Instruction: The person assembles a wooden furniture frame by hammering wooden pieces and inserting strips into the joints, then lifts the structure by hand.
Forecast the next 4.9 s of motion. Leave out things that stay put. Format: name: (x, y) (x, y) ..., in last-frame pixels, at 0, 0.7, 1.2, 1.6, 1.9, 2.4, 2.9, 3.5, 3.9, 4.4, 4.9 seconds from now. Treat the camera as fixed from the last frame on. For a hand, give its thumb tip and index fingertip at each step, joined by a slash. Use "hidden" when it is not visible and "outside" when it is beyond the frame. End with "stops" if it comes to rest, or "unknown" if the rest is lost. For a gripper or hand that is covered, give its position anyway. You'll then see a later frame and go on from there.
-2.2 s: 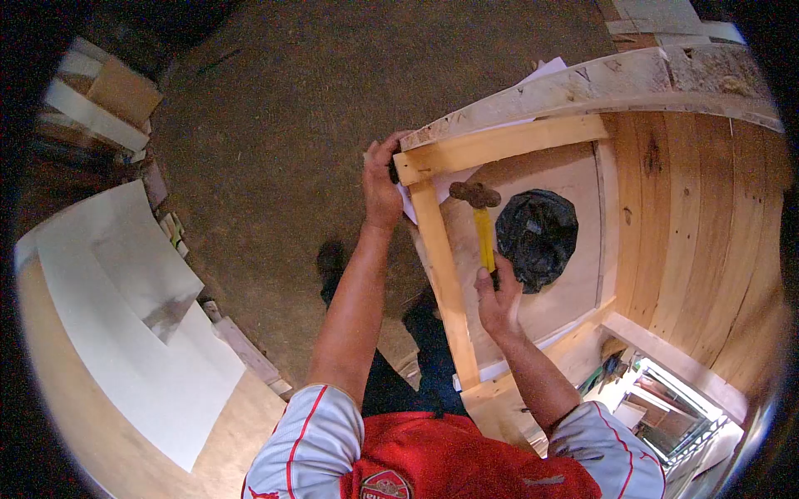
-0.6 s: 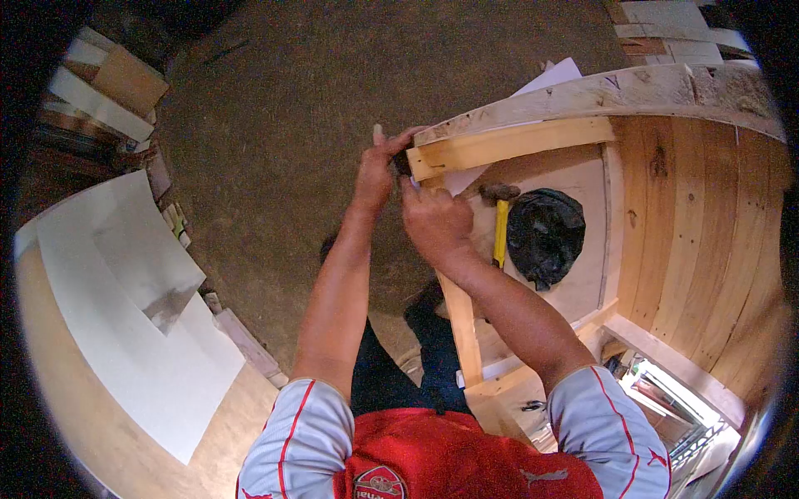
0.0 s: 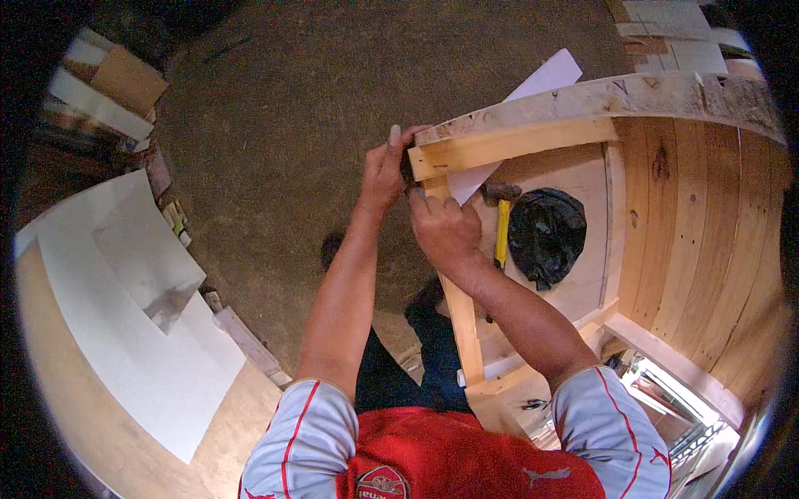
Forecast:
yellow-handled hammer: (502, 233) (501, 227) (500, 228) (533, 237) (526, 230) (487, 221) (477, 220) (512, 233) (539, 236) (489, 228) (471, 217)
tapered plank with white face: (605, 97) (613, 107) (614, 117) (612, 129) (610, 130) (592, 132) (587, 134) (586, 137) stops
left hand: (395, 128)/(426, 130) (399, 138)/(419, 136) (401, 139)/(419, 136) (401, 141)/(421, 138) (407, 146)/(421, 137) (414, 156)/(420, 135) stops
right hand: (417, 210)/(418, 196) (495, 245)/(501, 242) (495, 260)/(504, 236) (512, 264)/(531, 230) (515, 263)/(531, 230) (486, 253)/(495, 220) (480, 254)/(485, 223) (494, 261)/(511, 231) (506, 261)/(518, 236) (482, 259)/(492, 230) (469, 248)/(477, 219)

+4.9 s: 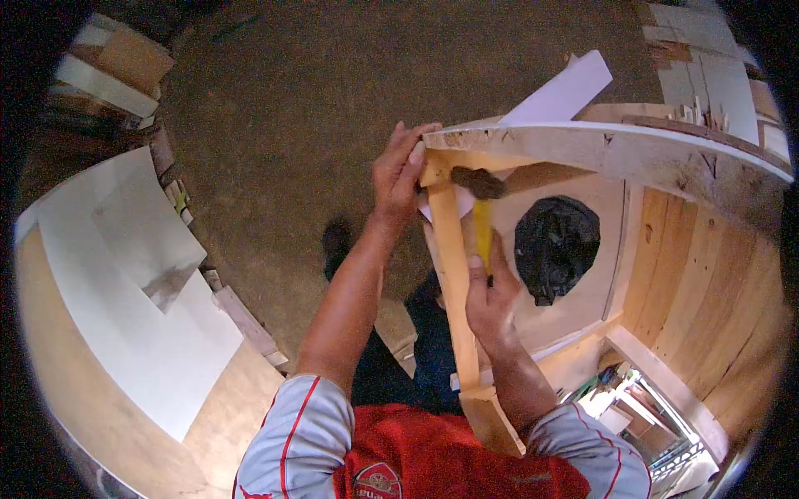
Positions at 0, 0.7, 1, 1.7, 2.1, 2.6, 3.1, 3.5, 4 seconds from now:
yellow-handled hammer: (482, 226) (447, 239) (421, 238) (432, 228) (459, 244) (487, 215) (496, 222) (496, 230) (488, 231)
right hand: (477, 260)/(489, 228) (471, 282)/(471, 238) (451, 284)/(448, 241) (448, 281)/(449, 238) (461, 289)/(475, 246) (505, 269)/(505, 227) (509, 272)/(512, 231) (501, 265)/(509, 229) (496, 265)/(502, 230)

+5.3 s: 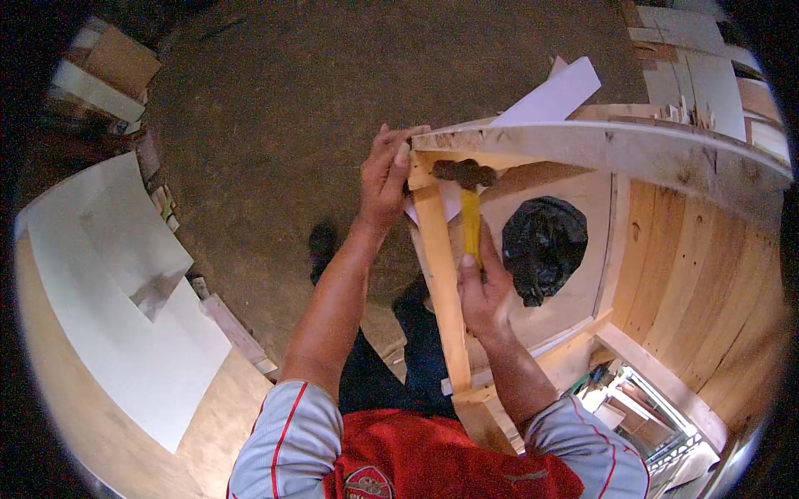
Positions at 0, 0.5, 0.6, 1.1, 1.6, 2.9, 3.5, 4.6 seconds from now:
yellow-handled hammer: (471, 222) (494, 224) (475, 232) (501, 266) (464, 220) (487, 228) (476, 227) (519, 231)
left hand: (403, 149)/(418, 133) (408, 149)/(421, 130) (406, 149)/(421, 132) (406, 148)/(421, 132) (405, 150)/(420, 133) (408, 147)/(423, 129) (410, 149)/(422, 128) (374, 117)/(420, 127)
right hand: (467, 256)/(482, 218) (481, 257)/(489, 230) (478, 261)/(489, 227) (487, 282)/(504, 253) (469, 257)/(478, 222) (484, 262)/(497, 226) (474, 260)/(487, 227) (510, 260)/(528, 236)

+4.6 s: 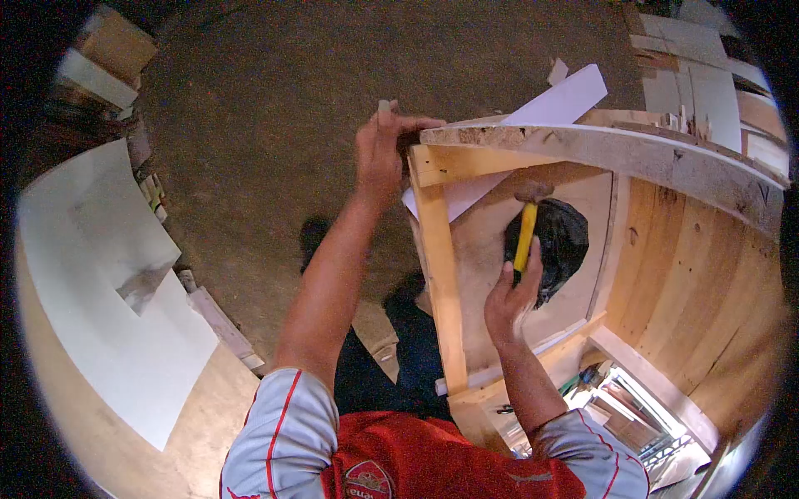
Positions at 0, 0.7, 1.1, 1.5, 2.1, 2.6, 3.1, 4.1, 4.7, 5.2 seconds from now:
yellow-handled hammer: (524, 235) (506, 245) (506, 245) (506, 245) (506, 245) (506, 245) (506, 245) (506, 245) (514, 240) (501, 251)
tapered plank with white face: (605, 150) (614, 137) (617, 132) (617, 125) (595, 135) (579, 139) (596, 150) (564, 63) outside (442, 14)
left hand: (386, 110)/(431, 123) (403, 104)/(432, 125) (429, 110)/(431, 125) (407, 133)/(415, 148) (431, 178)/(401, 152) (423, 170)/(406, 158) (431, 164)/(421, 152) (401, 99)/(403, 130) (389, 104)/(393, 111) (386, 110)/(371, 121)
right hand: (515, 264)/(535, 240) (428, 262)/(455, 226) (429, 261)/(457, 222) (425, 265)/(453, 223) (476, 168)/(495, 134) (449, 145)/(449, 124) (444, 152)/(446, 128) (508, 259)/(529, 244) (508, 263)/(518, 255) (504, 288)/(511, 265)

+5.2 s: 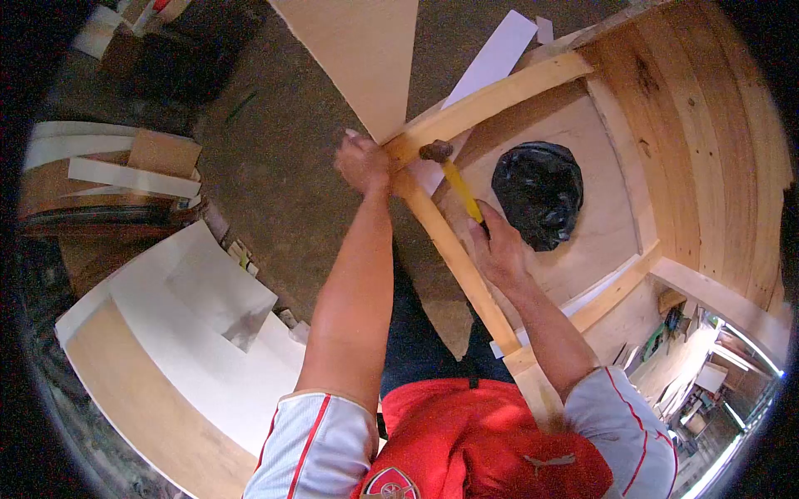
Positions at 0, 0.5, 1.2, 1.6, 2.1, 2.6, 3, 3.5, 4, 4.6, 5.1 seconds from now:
yellow-handled hammer: (464, 195) (438, 186) (430, 192) (436, 187) (469, 161) (496, 173) (491, 177) (500, 174) (492, 174) (497, 198) (503, 197)
tapered plank with white face: (358, 52) (366, 53) (372, 53) (367, 55) (360, 57) (366, 56) (392, 68) (580, 33) (591, 61) (567, 30) (618, 126)
left hand: (355, 133)/(356, 143) (360, 133)/(367, 138) (352, 135)/(358, 139) (355, 132)/(360, 137) (353, 133)/(356, 140) (358, 131)/(361, 135) (358, 131)/(362, 139) (356, 129)/(360, 135) (360, 125)/(365, 136) (341, 113)/(363, 125) (383, 109)/(414, 125)
right hand: (475, 223)/(480, 203) (452, 220)/(457, 189) (449, 224)/(448, 195) (451, 223)/(454, 193) (464, 199)/(477, 164) (498, 195)/(508, 184) (493, 195)/(505, 185) (499, 192)/(510, 182) (491, 192)/(501, 183) (491, 216)/(503, 212) (503, 220)/(516, 211)

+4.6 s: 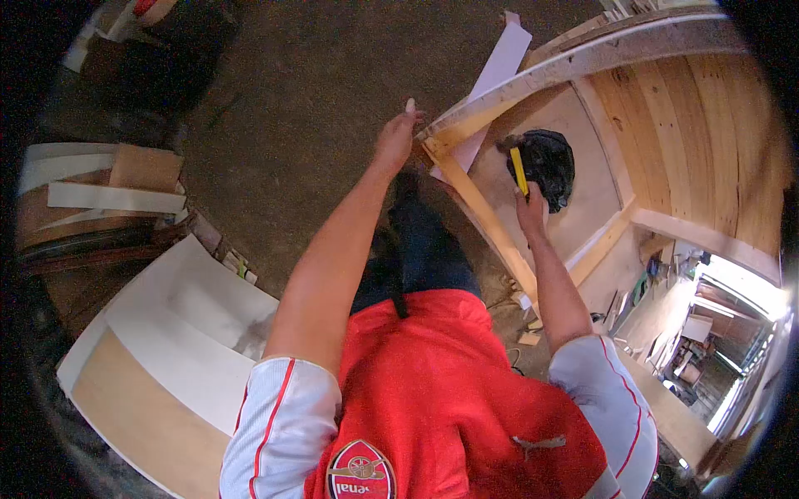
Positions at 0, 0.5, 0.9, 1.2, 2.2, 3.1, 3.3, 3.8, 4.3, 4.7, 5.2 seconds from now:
wooden furniture frame: (572, 172) (572, 172) (576, 173) (563, 185) (527, 199) (523, 203) (526, 202) (528, 201) (536, 206) (535, 208) (541, 194)
tapered plank with white face: (581, 59) (610, 121) (529, 108) (492, 100) (470, 64) (475, 62) (478, 64) (478, 61) (483, 53) (483, 56) (483, 45)
left hand: (410, 107)/(418, 118) (442, 105)/(460, 119) (435, 154)/(459, 114) (430, 153)/(456, 116) (405, 144)/(427, 110) (420, 133)/(439, 105) (425, 128)/(440, 107) (419, 128)/(439, 102) (423, 123)/(442, 100) (417, 125)/(439, 101) (416, 124)/(441, 97)
right hand: (516, 187)/(523, 185) (525, 190)/(534, 183) (443, 165)/(464, 155) (443, 167)/(460, 161) (416, 150)/(432, 138) (416, 151)/(437, 140) (424, 147)/(442, 135) (420, 163)/(441, 175) (398, 155)/(419, 167) (393, 153)/(414, 168) (398, 150)/(419, 161)

